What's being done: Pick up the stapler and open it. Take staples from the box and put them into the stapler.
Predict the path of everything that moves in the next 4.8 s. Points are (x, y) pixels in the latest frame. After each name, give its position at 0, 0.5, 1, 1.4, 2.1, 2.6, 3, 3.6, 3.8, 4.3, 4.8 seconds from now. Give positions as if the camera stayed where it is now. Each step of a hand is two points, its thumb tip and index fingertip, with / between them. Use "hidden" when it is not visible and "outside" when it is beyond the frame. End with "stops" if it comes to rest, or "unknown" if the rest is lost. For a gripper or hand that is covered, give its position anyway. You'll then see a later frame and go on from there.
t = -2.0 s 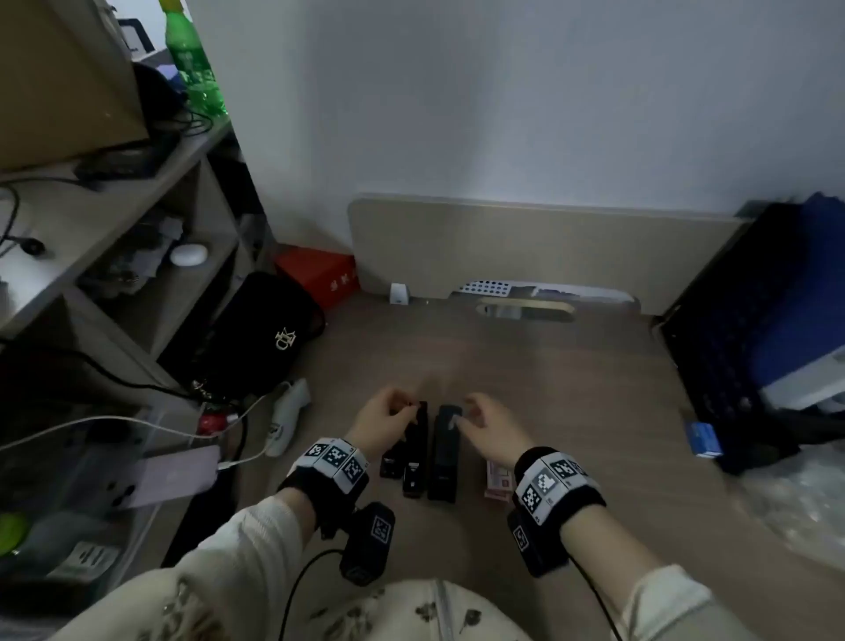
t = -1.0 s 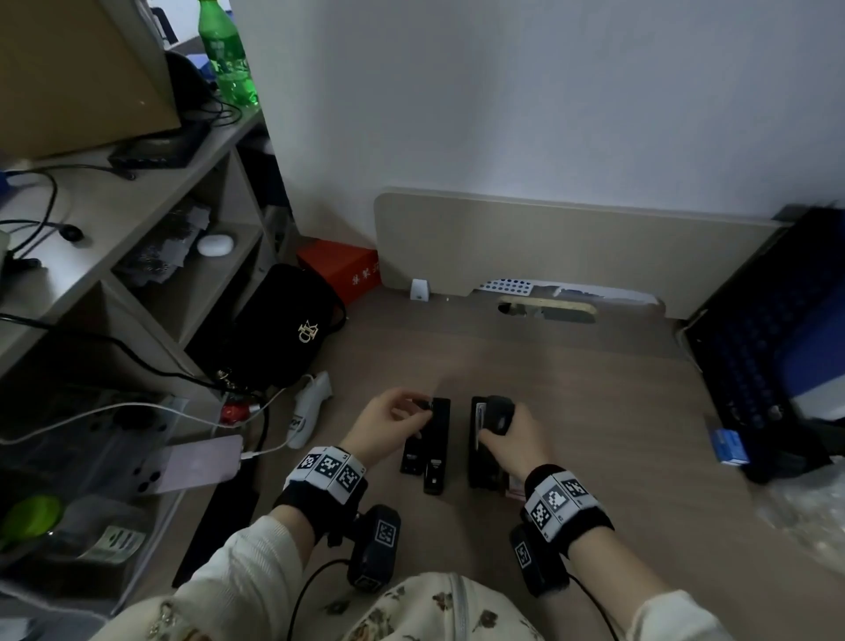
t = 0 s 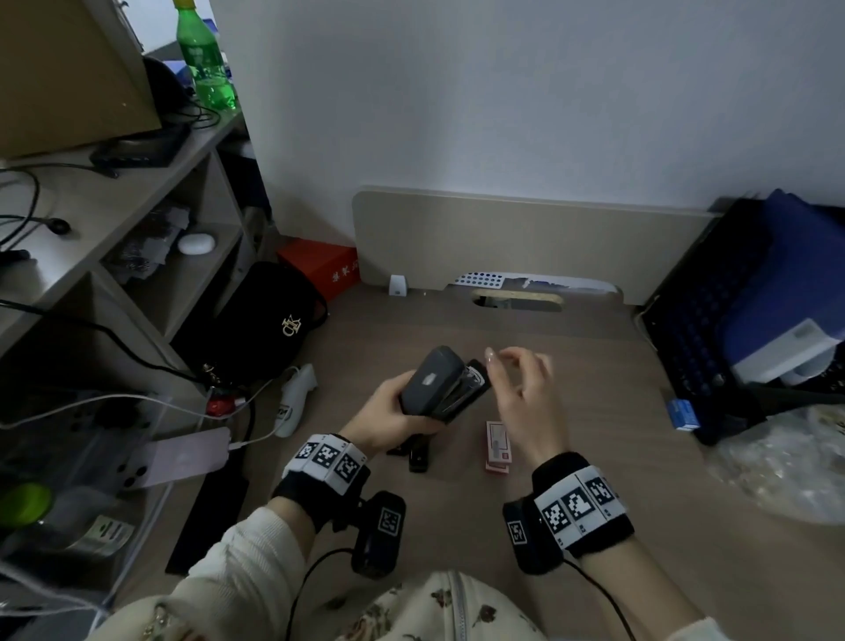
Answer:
large dark grey stapler: (442, 387) (442, 418) (451, 423) (436, 454) (437, 493) (438, 496) (446, 495) stops
red and white staple box: (498, 441) (498, 441) (498, 441) (498, 441) (498, 441) (498, 441) (498, 441) (502, 438) (503, 440) (510, 394) (480, 374)
left hand: (445, 426)/(445, 385) (446, 437)/(446, 402) (442, 418)/(432, 403) (398, 460)/(400, 436) (381, 506)/(397, 474) (380, 511)/(386, 483) (385, 505)/(395, 474) (421, 450)/(417, 459) (412, 446)/(415, 453) (430, 411)/(434, 419) (467, 381)/(472, 377)
right hand: (490, 355)/(493, 357) (481, 378)/(489, 419) (497, 381)/(497, 417) (500, 407)/(501, 441) (498, 466)/(490, 477) (511, 474)/(513, 493) (531, 473)/(533, 494) (485, 470)/(501, 413) (487, 466)/(500, 423) (484, 417)/(506, 384) (456, 399)/(476, 355)

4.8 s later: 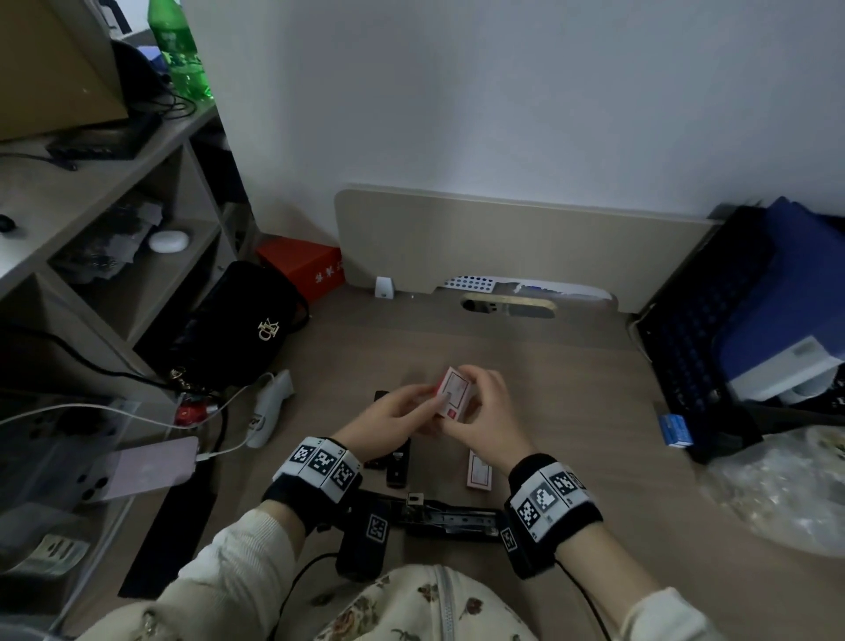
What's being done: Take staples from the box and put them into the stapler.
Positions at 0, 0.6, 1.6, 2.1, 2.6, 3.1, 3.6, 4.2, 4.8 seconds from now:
red and white staple box: (454, 394) (442, 409) (429, 390) (416, 385) (414, 380) (408, 393) stops
left hand: (445, 397)/(451, 392) (423, 397)/(440, 406) (436, 405)/(414, 363) (424, 382)/(397, 370) (409, 367)/(389, 376) (416, 377)/(417, 379) (416, 382)/(420, 387) (411, 378)/(411, 387) (411, 386)/(408, 389)
right hand: (433, 416)/(458, 367) (437, 434)/(451, 373) (446, 386)/(436, 374) (427, 409)/(439, 371) (461, 380)/(460, 364) (459, 387)/(446, 377) (449, 388)/(454, 380) (465, 386)/(464, 376) (441, 402)/(433, 389)

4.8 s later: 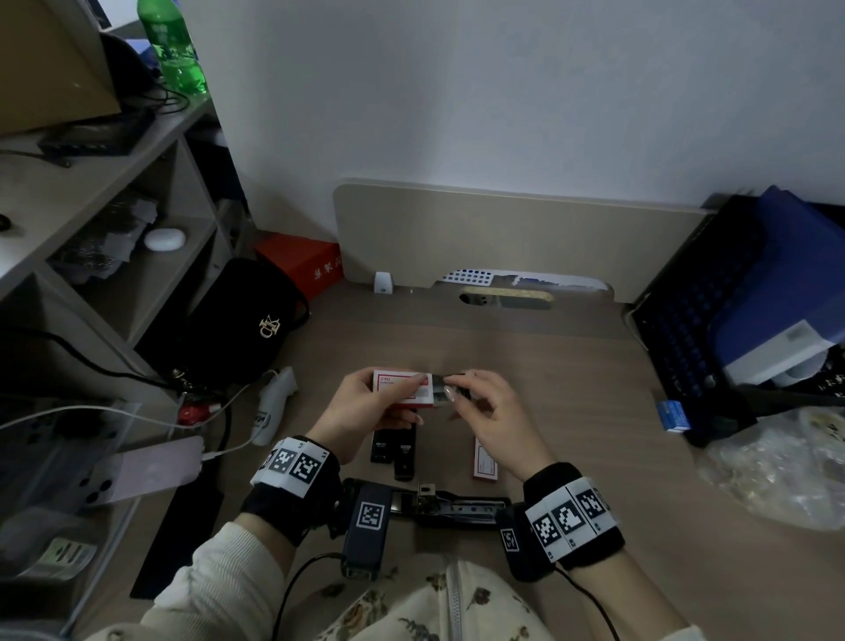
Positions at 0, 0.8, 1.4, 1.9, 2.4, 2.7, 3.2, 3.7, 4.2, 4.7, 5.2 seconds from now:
red and white staple box: (413, 387) (416, 400) (408, 393) (409, 393) (410, 398) (404, 404) (399, 402) (401, 404) (407, 403) (414, 407) (413, 408)
strip of staples: hidden (450, 400) (481, 380) (466, 379) (472, 391) (485, 452) (464, 502) (461, 501) (466, 510) hidden hidden
left hand: (421, 378)/(417, 381) (429, 390)/(425, 391) (403, 388)/(407, 388) (410, 385)/(411, 384) (406, 389)/(407, 387) (401, 396)/(400, 395) (396, 393)/(395, 395) (400, 395)/(398, 395) (405, 395)/(402, 394) (412, 397)/(415, 401) (421, 397)/(420, 401)
right hand: (451, 393)/(442, 381) (445, 406)/(447, 402) (480, 365)/(483, 367) (462, 389)/(471, 377) (470, 403)/(483, 390) (476, 464)/(489, 445) (470, 511)/(469, 498) (475, 513)/(471, 503) (477, 521)/(472, 507) (475, 449)/(480, 452) (433, 426)/(438, 411)

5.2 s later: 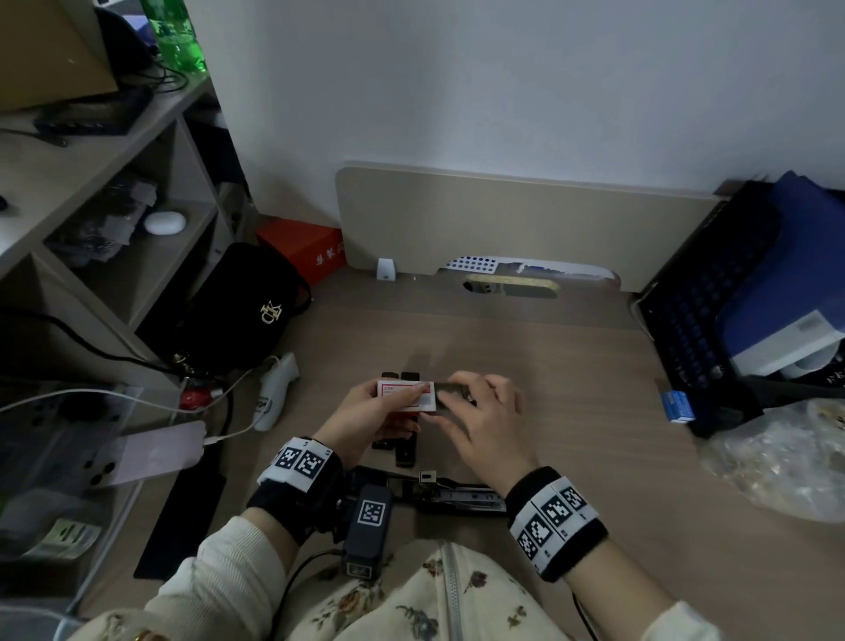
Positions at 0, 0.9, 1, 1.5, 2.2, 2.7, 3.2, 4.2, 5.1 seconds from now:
red and white staple box: (415, 395) (415, 409) (417, 409) (417, 409) (424, 414) (424, 420) (420, 422) (437, 416) (423, 416)
strip of staples: hidden (455, 410) (458, 402) (462, 398) (499, 447) (485, 494) (474, 497) hidden hidden
left hand: (423, 384)/(422, 388) (426, 397)/(426, 401) (429, 399)/(431, 402) (427, 399)/(429, 401) (418, 403)/(421, 405) (418, 410)/(422, 413) (415, 412)/(415, 414) (434, 405)/(431, 402) (433, 407)/(430, 405)
right hand: (435, 414)/(440, 398) (437, 413)/(447, 405) (441, 407)/(448, 401) (444, 410)/(451, 396) (489, 460)/(490, 444) (481, 505)/(475, 470) (469, 508)/(466, 468) (497, 426)/(498, 425) (453, 428)/(457, 429)

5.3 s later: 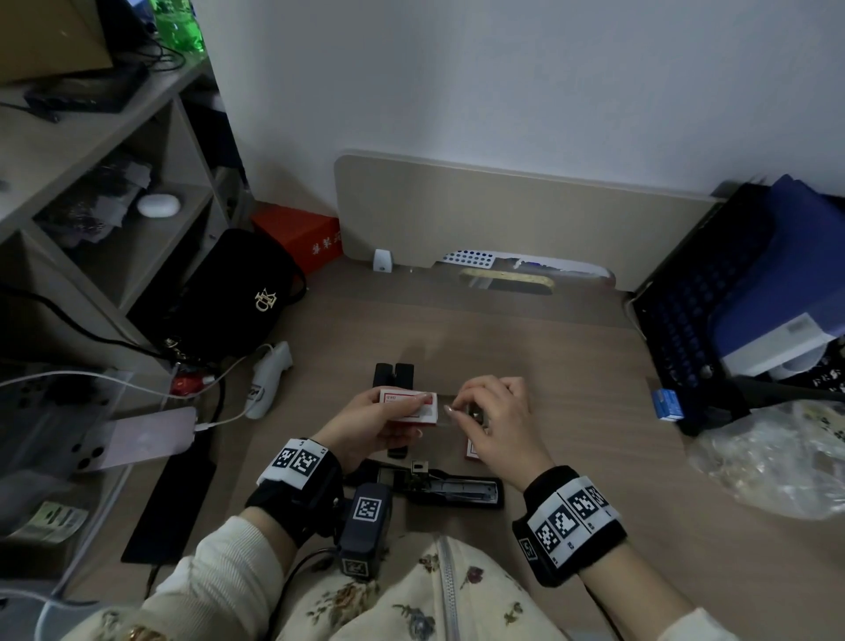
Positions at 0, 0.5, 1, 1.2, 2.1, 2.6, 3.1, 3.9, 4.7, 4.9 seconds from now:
red and white staple box: (416, 407) (420, 411) (421, 409) (419, 407) (418, 409) (419, 410) (420, 410) (424, 410) (434, 409) (437, 402)
short strip of staples: (450, 410) (469, 389) (489, 400) (491, 408) (497, 484) (495, 488) (495, 489) hidden hidden hidden
left hand: (427, 397)/(423, 397) (425, 401)/(421, 400) (419, 398)/(415, 397) (418, 397)/(411, 396) (415, 396)/(411, 397) (416, 397)/(411, 398) (419, 398)/(414, 400) (421, 398)/(416, 399) (436, 396)/(438, 402) (437, 391)/(443, 397)
right hand: (450, 409)/(453, 412) (476, 386)/(479, 391) (502, 392)/(507, 390) (495, 412)/(503, 406) (487, 497)/(493, 476) (490, 484)/(485, 468) (494, 483)/(483, 466) (505, 533)/(490, 515) (466, 433)/(473, 401) (473, 420)/(482, 388)

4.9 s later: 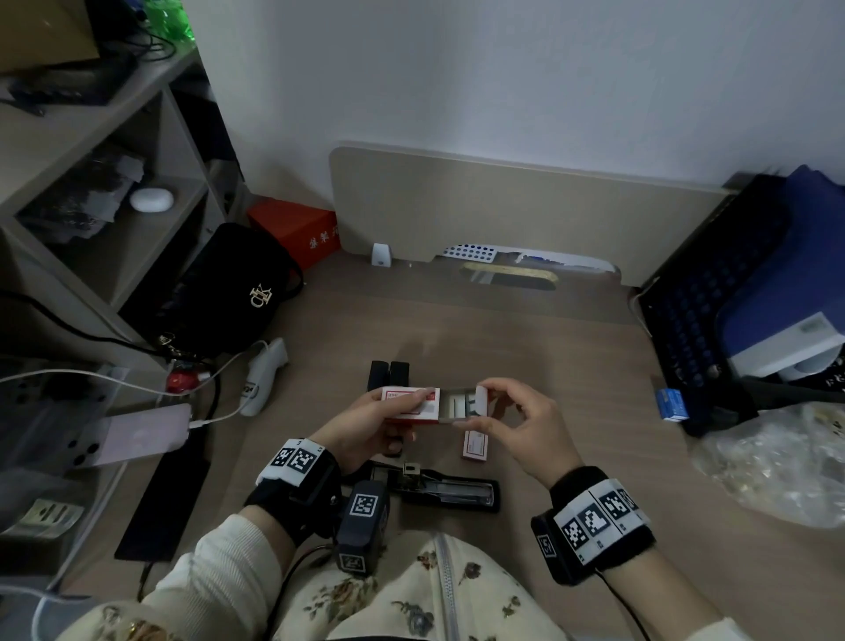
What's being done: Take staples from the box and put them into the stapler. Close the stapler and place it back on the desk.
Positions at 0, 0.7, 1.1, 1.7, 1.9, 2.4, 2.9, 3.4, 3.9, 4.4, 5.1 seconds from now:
large dark grey stapler: (420, 485) (420, 485) (420, 485) (420, 485) (420, 485) (420, 485) (420, 485) (414, 484) (437, 483) (456, 491) (445, 491)
red and white staple box: (428, 404) (431, 413) (437, 411) (458, 403) (503, 401) (516, 431) (522, 438) stops
left hand: (428, 393)/(436, 398) (437, 397)/(434, 404) (441, 395)/(427, 400) (422, 357)/(412, 374) (407, 364)/(400, 373) (393, 382)/(387, 385) (358, 391)/(357, 397) (378, 447)/(377, 456) (429, 494)/(428, 463) (464, 476)/(463, 471) (393, 430)/(399, 427)
right hand: (465, 423)/(475, 390) (462, 445)/(469, 411) (457, 447)/(466, 420) (483, 437)/(489, 416) (516, 432)/(525, 427) (524, 467)/(541, 466) (495, 465)/(510, 455) (479, 481)/(469, 481) (482, 459)/(468, 503) (483, 455)/(470, 469) (474, 471)/(484, 472)

